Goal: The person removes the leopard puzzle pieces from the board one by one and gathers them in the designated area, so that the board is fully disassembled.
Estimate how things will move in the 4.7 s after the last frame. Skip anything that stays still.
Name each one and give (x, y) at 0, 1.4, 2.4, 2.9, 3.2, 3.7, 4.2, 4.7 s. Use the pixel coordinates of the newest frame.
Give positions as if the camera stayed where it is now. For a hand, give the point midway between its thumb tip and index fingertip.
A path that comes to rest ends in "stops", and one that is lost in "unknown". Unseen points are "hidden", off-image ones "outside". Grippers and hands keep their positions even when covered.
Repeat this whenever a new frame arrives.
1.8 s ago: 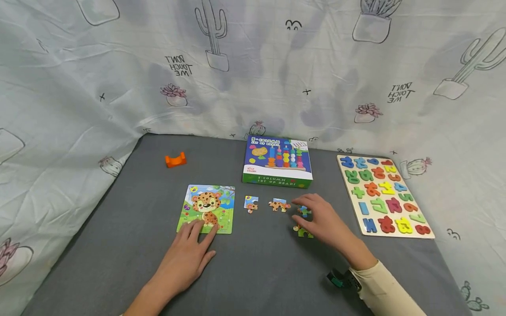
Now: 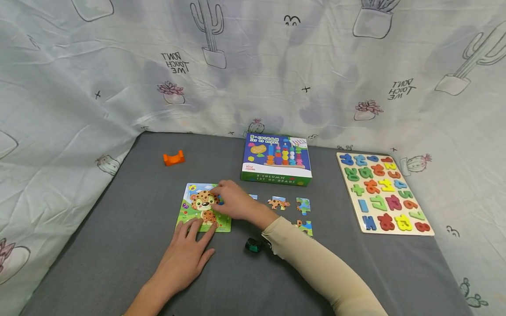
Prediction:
leopard face puzzle piece: (205, 206) (204, 205) (204, 204) (203, 204) (205, 202) (218, 201) (243, 206) (266, 211)
right hand: (206, 201) (202, 204) (206, 202) (209, 204) (209, 201) (220, 200) (246, 205) (269, 209)

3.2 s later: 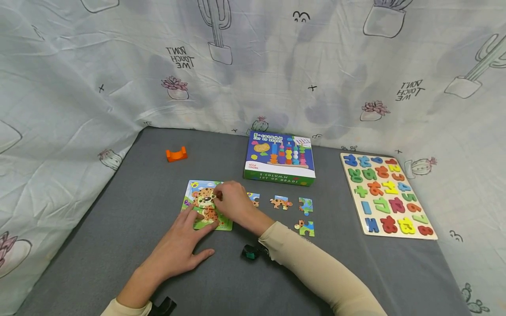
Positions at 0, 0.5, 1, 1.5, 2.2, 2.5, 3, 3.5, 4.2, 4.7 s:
leopard face puzzle piece: (208, 200) (221, 199) (247, 205) (270, 211) (280, 220) stops
right hand: (211, 199) (223, 198) (249, 204) (272, 208) (284, 219) (283, 220) (284, 222) (284, 222) (283, 220) (266, 202)

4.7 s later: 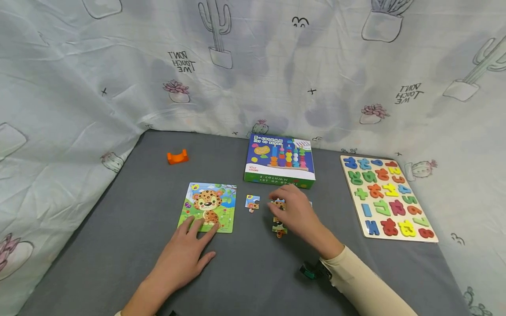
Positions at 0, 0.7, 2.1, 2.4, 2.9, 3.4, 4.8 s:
leopard cheek edge puzzle piece: (191, 205) (191, 205) (194, 204) (195, 203) (197, 203) (211, 199) (248, 220)
right hand: (266, 205) (214, 196) (196, 205) (196, 204) (197, 201) (214, 199) (253, 221)

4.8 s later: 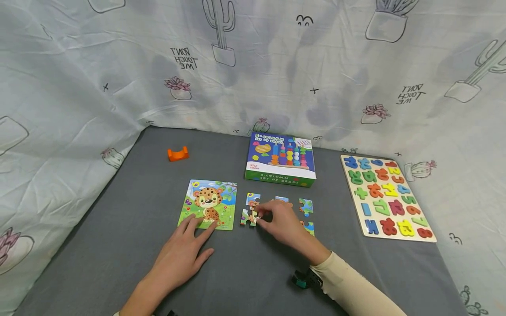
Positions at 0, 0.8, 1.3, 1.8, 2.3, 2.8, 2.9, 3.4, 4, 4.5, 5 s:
green corner puzzle piece: (225, 220) (225, 220) (225, 220) (225, 220) (225, 219) (224, 216) (224, 216) (225, 216) (244, 213) (270, 214) (285, 222)
right hand: (253, 219) (253, 221) (242, 213) (223, 220) (223, 221) (221, 219) (221, 219) (222, 218) (245, 219) (271, 220) (286, 229)

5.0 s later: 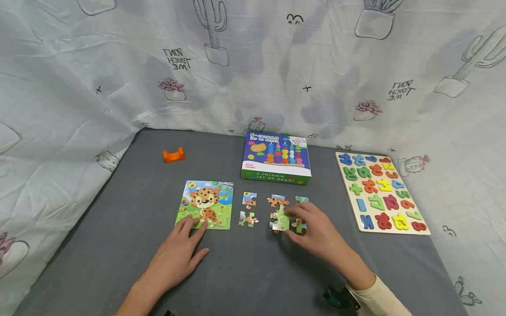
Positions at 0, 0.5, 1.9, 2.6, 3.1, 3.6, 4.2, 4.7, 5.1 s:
green corner puzzle piece: (281, 219) (291, 228) (305, 247) (306, 250) (308, 255) stops
right hand: (283, 226) (291, 233) (306, 254) (306, 256) (299, 236) (258, 211) (218, 204) (205, 218) (205, 223)

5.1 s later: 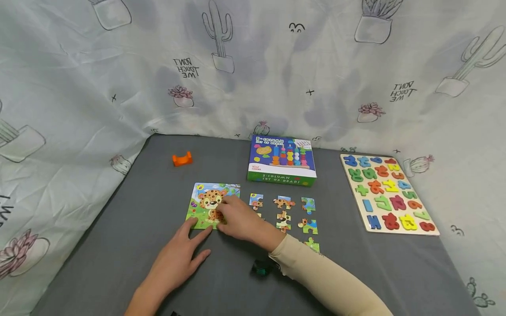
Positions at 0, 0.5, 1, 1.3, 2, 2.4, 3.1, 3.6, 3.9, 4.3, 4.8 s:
leopard body puzzle piece: (211, 219) (212, 217) (211, 217) (211, 216) (226, 211) (247, 214) (273, 228) (279, 241) (281, 246) stops
right hand: (213, 223) (213, 220) (212, 220) (211, 222) (226, 215) (249, 218) (276, 234) (283, 246) (284, 251) (284, 250) (281, 243)

